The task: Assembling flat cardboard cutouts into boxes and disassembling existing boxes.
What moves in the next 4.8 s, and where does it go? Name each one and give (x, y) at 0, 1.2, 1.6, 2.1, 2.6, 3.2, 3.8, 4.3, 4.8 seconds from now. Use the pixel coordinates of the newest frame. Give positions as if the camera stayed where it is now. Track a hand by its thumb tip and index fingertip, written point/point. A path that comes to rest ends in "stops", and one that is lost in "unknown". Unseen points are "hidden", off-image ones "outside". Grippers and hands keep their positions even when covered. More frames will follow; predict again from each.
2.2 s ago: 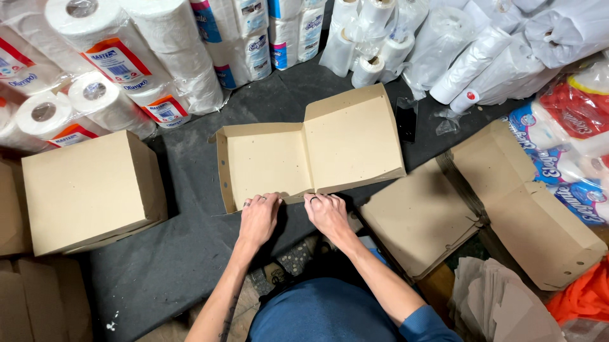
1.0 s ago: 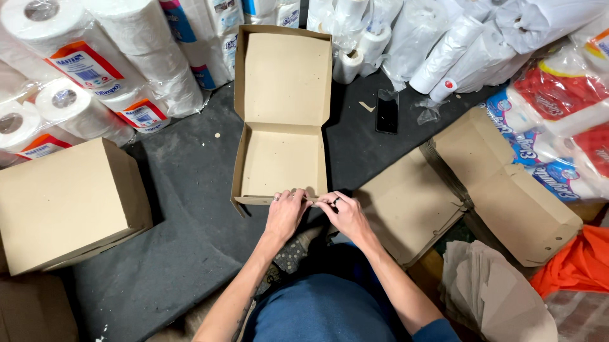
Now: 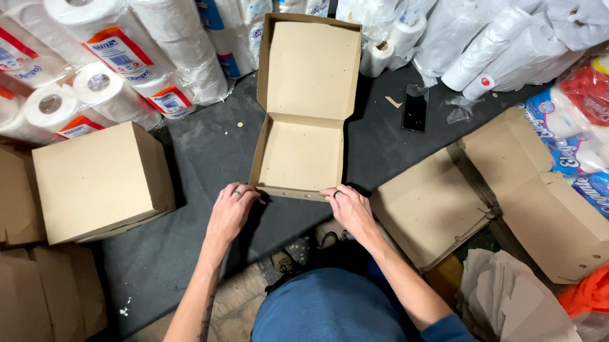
brown cardboard clamshell box: (304, 119) (302, 120) (302, 121) (302, 129) (300, 157) (300, 156) (298, 157) (240, 180) (69, 183)
left hand: (252, 199)/(256, 198) (261, 191)/(260, 183) (264, 200)/(267, 197) (267, 201)/(268, 195) (253, 175)/(253, 181) (256, 177)/(249, 178) (260, 181)/(254, 183) (244, 228)/(236, 222) (88, 228)/(88, 240)
right hand: (328, 199)/(323, 194) (326, 200)/(325, 196) (333, 150)/(342, 127) (343, 148)/(350, 133) (342, 178)/(349, 179) (334, 187)/(344, 184) (327, 188)/(335, 186) (294, 224)/(296, 194) (309, 227)/(302, 214)

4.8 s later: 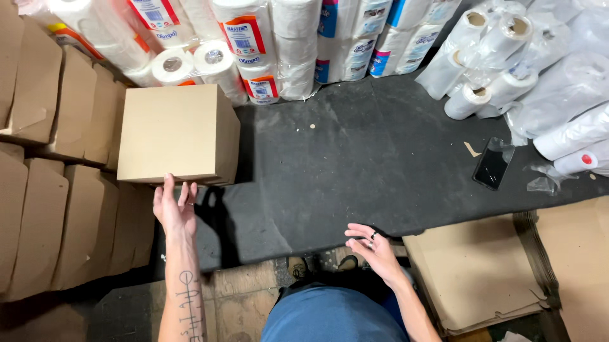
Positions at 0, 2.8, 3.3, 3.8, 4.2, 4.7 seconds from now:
brown cardboard clamshell box: (580, 266) outside (483, 137) (392, 160) (379, 167) (395, 162)
right hand: (352, 243)/(348, 228) outside (391, 190)/(390, 201) (310, 216)/(311, 193) (387, 214)/(387, 214) (387, 209)/(384, 210)

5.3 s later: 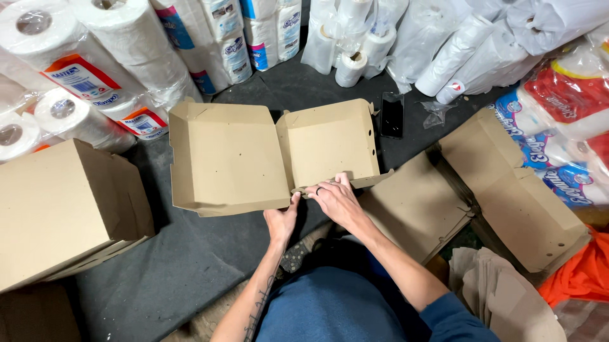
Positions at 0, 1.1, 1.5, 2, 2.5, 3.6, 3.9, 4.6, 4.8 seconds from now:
brown cardboard clamshell box: (284, 157) (308, 156) (306, 153) (305, 152) (311, 162) (254, 165) (253, 161) stops
left hand: (298, 194)/(280, 190) (225, 227)/(229, 223) (239, 217)/(235, 214) (249, 210)/(243, 202) (297, 254)/(286, 251) (298, 205)/(289, 203) (300, 199)/(290, 198) (299, 207)/(291, 198) (292, 220)/(289, 189)
right hand: (309, 196)/(308, 194) (273, 211)/(280, 211) (272, 204)/(274, 206) (270, 205)/(274, 208) (307, 224)/(324, 214) (330, 220)/(334, 201) (342, 202)/(340, 199) (331, 196)/(336, 197) (332, 195)/(335, 194)

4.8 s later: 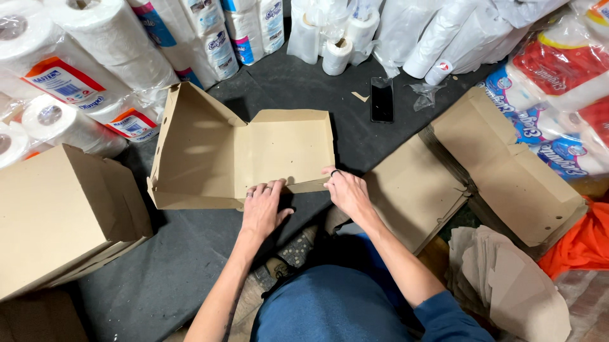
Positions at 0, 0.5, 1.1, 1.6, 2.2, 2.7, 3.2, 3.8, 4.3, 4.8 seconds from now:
brown cardboard clamshell box: (240, 157) (281, 150) (281, 153) (275, 152) (268, 146) (252, 133) stops
left hand: (287, 213)/(282, 182) (269, 202)/(267, 203) (270, 199)/(268, 201) (268, 202)/(265, 198) (235, 234)/(238, 227) (295, 208)/(291, 205) (295, 202)/(291, 205) (236, 237)/(246, 220) (229, 225)/(230, 224) (235, 221)/(235, 221)
right hand: (325, 184)/(328, 183) (363, 159)/(354, 156) (290, 195)/(292, 194) (282, 198)/(288, 204) (299, 178)/(300, 176) (300, 205)/(299, 193) (313, 197)/(311, 195) (302, 202)/(299, 200) (300, 203)/(306, 205) (300, 203)/(308, 206)

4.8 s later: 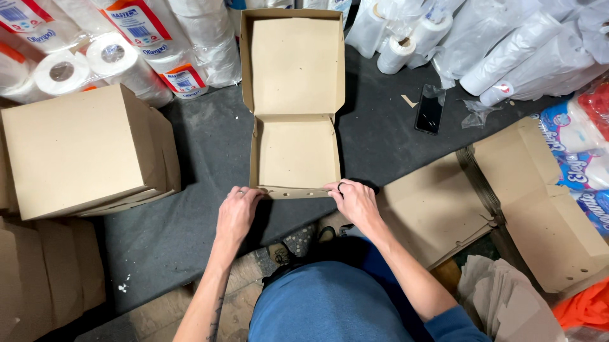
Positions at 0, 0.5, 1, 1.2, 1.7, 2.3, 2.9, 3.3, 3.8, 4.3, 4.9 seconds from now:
brown cardboard clamshell box: (294, 116) (293, 115) (293, 114) (292, 115) (292, 115) (296, 122) (297, 157) (296, 156) (276, 158) (110, 141) (78, 144)
left hand: (261, 196)/(260, 196) (260, 195)/(260, 195) (266, 195)/(264, 198) (261, 196)/(263, 196) (257, 208)/(265, 202) (259, 206)/(264, 201) (256, 180)/(250, 181) (258, 184)/(250, 184) (236, 202)/(219, 190) (88, 200)/(102, 201) (46, 223)/(65, 230)
right hand: (328, 193)/(336, 198) (329, 193)/(328, 191) (329, 194)/(327, 191) (329, 195)/(327, 192) (317, 130)/(330, 108) (341, 129)/(340, 118) (333, 169)/(345, 163) (326, 179)/(337, 171) (313, 202)/(322, 174) (301, 212)/(307, 181) (329, 212)/(331, 193)

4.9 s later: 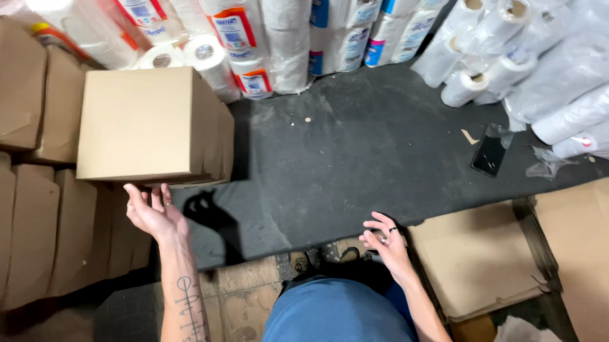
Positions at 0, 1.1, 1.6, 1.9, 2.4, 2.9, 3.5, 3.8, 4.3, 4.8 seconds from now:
brown cardboard clamshell box: (579, 252) outside outside outside outside (380, 141) (369, 156) (375, 154) (384, 142) (393, 135)
right hand: (368, 233)/(372, 214) (532, 255)/(551, 251) (567, 266)/(571, 267) outside outside (347, 186)/(337, 186) (386, 201)/(388, 200) (391, 195)/(390, 195) (387, 192)/(386, 191) (378, 192)/(379, 186)

